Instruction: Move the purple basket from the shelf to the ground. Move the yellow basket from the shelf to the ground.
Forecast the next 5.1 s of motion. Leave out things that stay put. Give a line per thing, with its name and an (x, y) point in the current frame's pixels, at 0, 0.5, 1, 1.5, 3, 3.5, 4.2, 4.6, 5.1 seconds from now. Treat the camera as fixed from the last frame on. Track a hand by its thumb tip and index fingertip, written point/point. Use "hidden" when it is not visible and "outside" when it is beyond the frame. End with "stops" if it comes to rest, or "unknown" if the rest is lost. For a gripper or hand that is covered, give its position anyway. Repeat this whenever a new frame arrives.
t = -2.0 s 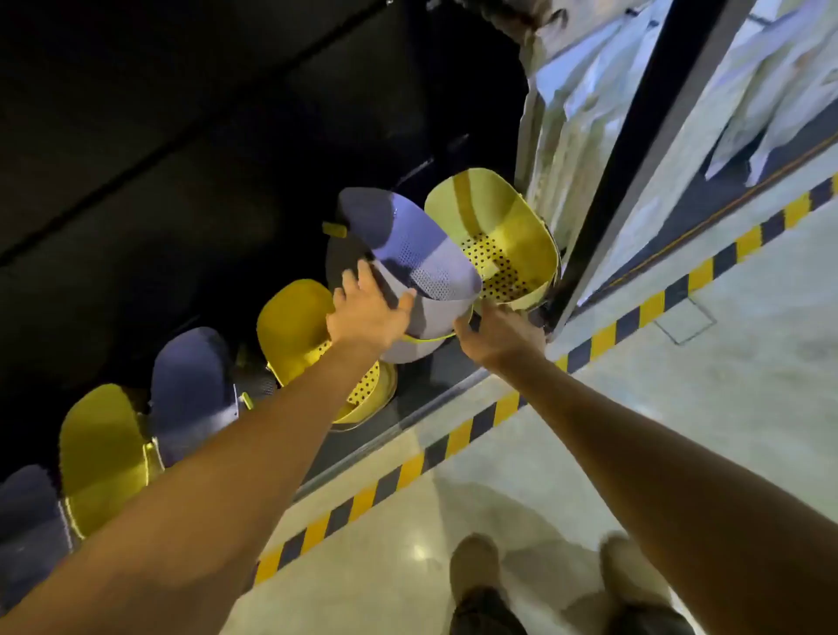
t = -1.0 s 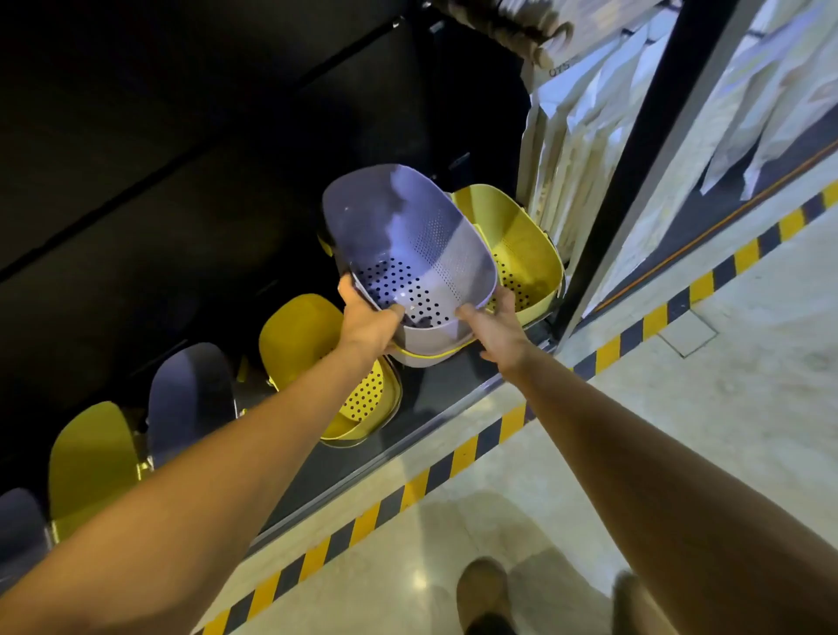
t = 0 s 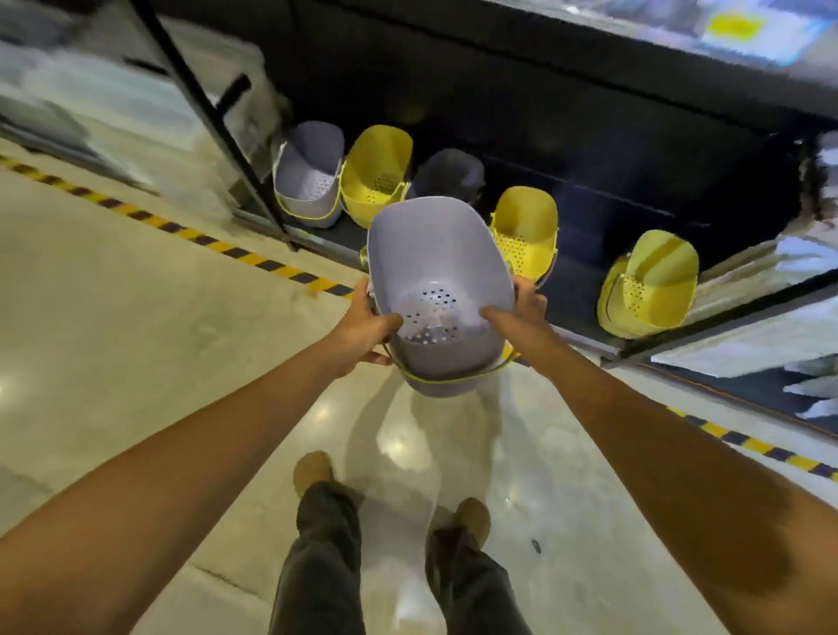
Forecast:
purple basket with yellow handles: (439, 291) (172, 237) (97, 202) (137, 222) (171, 224) stops
left hand: (402, 320)/(371, 277) (58, 251)/(30, 232) outside (80, 208)/(47, 203) (40, 159)/(56, 138) (56, 152)/(87, 122) (379, 265)/(408, 237) (579, 302)/(603, 278) (633, 309)/(640, 292)
right hand: (479, 311)/(502, 285) (111, 229)/(175, 197) (24, 159)/(67, 143) (108, 201)/(140, 189) (72, 172)/(101, 162) (94, 166)/(136, 157) (422, 295)/(463, 286) (607, 326)/(635, 321) (653, 326)/(664, 332)

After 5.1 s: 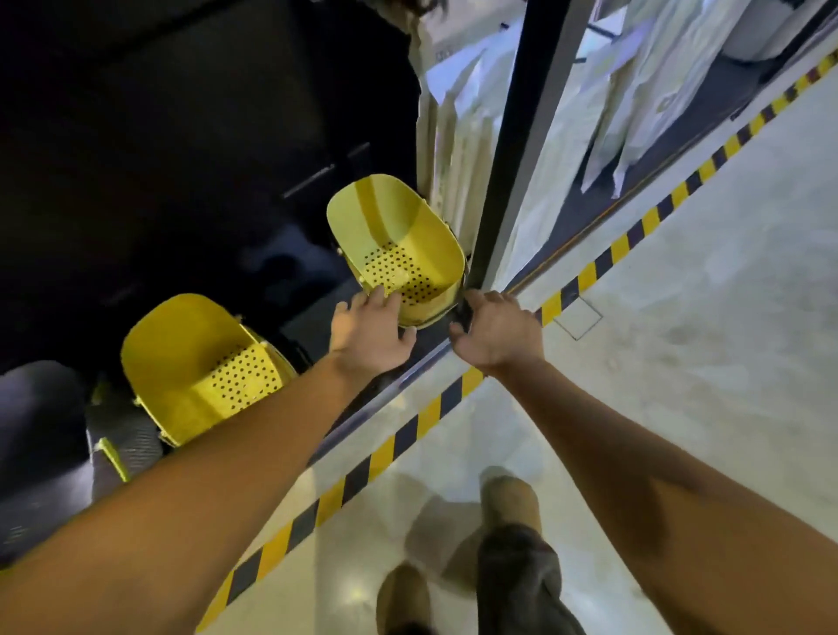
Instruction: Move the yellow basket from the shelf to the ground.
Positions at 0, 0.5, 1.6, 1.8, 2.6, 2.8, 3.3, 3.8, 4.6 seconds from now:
yellow basket with gray handles: (395, 249) (401, 249) (361, 305) (390, 338) outside hidden hidden outside outside
left hand: (412, 323)/(395, 291) (396, 288)/(352, 275) (366, 395)/(307, 368) (377, 420)/(284, 394) unknown
right hand: (453, 323)/(470, 308) (427, 289)/(448, 292) (440, 383)/(478, 359) (536, 413)/(564, 383) unknown

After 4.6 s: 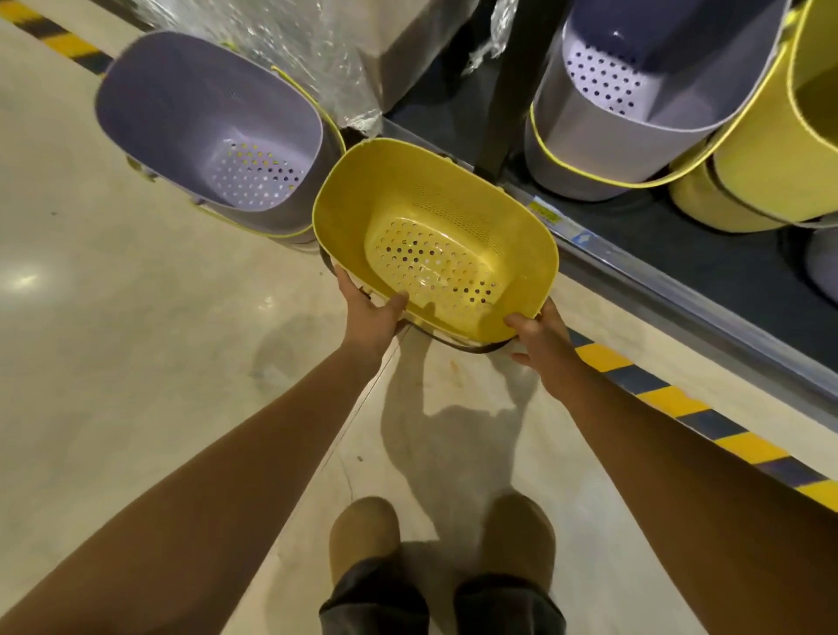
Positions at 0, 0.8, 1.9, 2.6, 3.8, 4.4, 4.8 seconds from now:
yellow basket with gray handles: outside outside outside outside outside (602, 607) (316, 429)
left hand: (405, 296)/(346, 259) (719, 383)/(678, 209) unknown
right hand: (507, 315)/(519, 285) outside unknown

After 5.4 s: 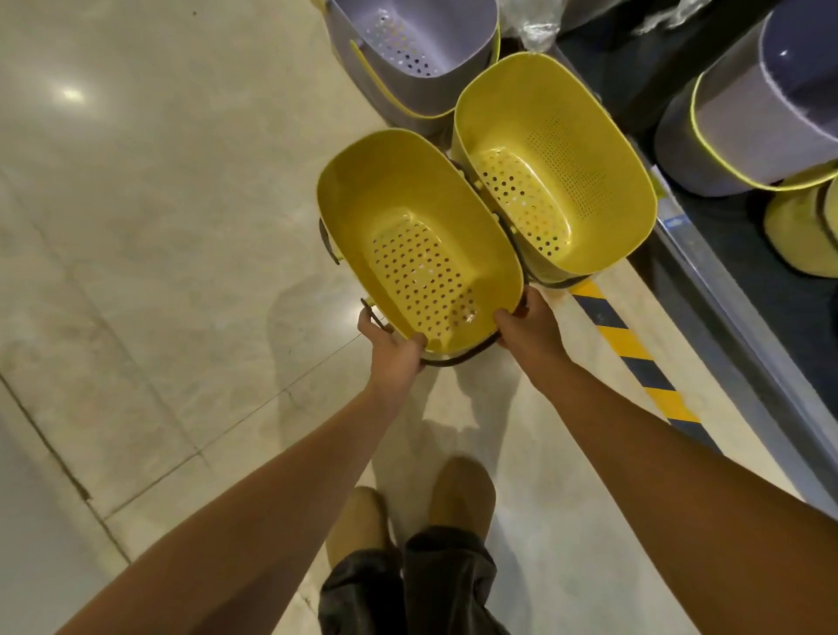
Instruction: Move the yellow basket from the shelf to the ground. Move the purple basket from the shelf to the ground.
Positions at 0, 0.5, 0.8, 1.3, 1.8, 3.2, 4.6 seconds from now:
left hand: (424, 335)/(374, 306) (423, 325)/(372, 286) (476, 307)/(458, 215) outside outside outside unknown
right hand: (493, 314)/(500, 288) (513, 314)/(523, 301) (639, 320)/(653, 302) outside outside outside unknown

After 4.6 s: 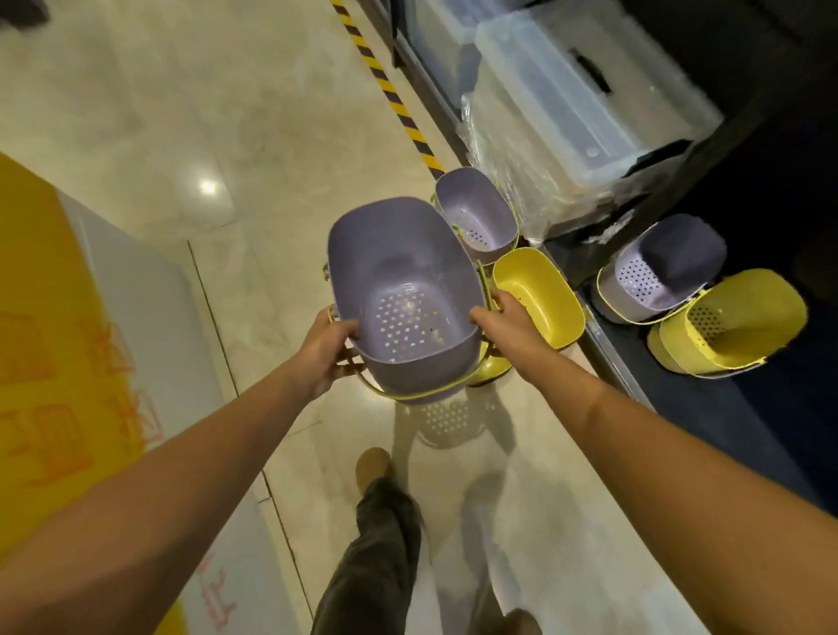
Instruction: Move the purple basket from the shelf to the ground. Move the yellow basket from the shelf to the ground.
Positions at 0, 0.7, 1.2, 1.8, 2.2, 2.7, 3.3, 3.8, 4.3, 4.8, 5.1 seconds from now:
purple basket with yellow handles: (406, 295) (391, 205) (407, 230) stops
left hand: (358, 338)/(358, 312) (375, 212)/(362, 207) (391, 235)/(376, 225) (399, 248)/(383, 246) (404, 212)/(408, 195) (512, 191)/(538, 162) (714, 432)/(735, 388) (693, 400)/(704, 365) (680, 373)/(681, 341) (714, 350)/(675, 317) (706, 351)/(678, 326)
right hand: (471, 313)/(476, 292) (414, 207)/(422, 220) (423, 238)/(431, 247) (433, 253)/(444, 258) (434, 218)/(445, 222) (546, 199)/(573, 201) (788, 456)/(816, 447) (743, 423)/(761, 416) (715, 384)/(729, 385) (724, 358)/(757, 364) (726, 373)/(752, 363)

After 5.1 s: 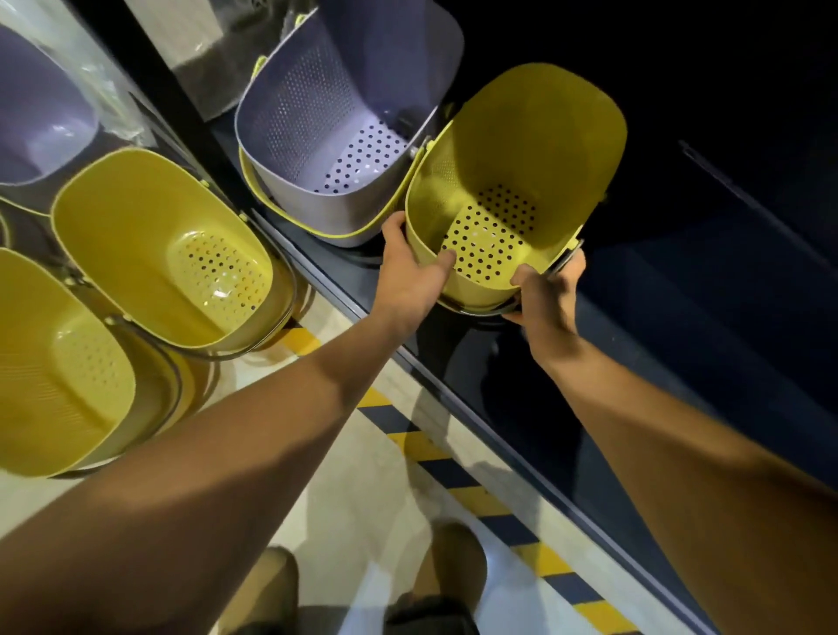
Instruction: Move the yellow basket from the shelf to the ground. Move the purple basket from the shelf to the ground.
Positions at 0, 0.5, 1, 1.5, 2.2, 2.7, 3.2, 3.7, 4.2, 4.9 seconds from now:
yellow basket with gray handles: (513, 186) (560, 339) (608, 367) (660, 459) hidden hidden outside outside outside outside
left hand: (461, 251)/(412, 216) (456, 354)/(448, 292) (498, 365)/(488, 305) (521, 438)/(494, 348) unknown
right hand: (518, 281)/(558, 245) (550, 394)/(615, 382) (580, 409)/(645, 406) (630, 500)/(696, 483) unknown

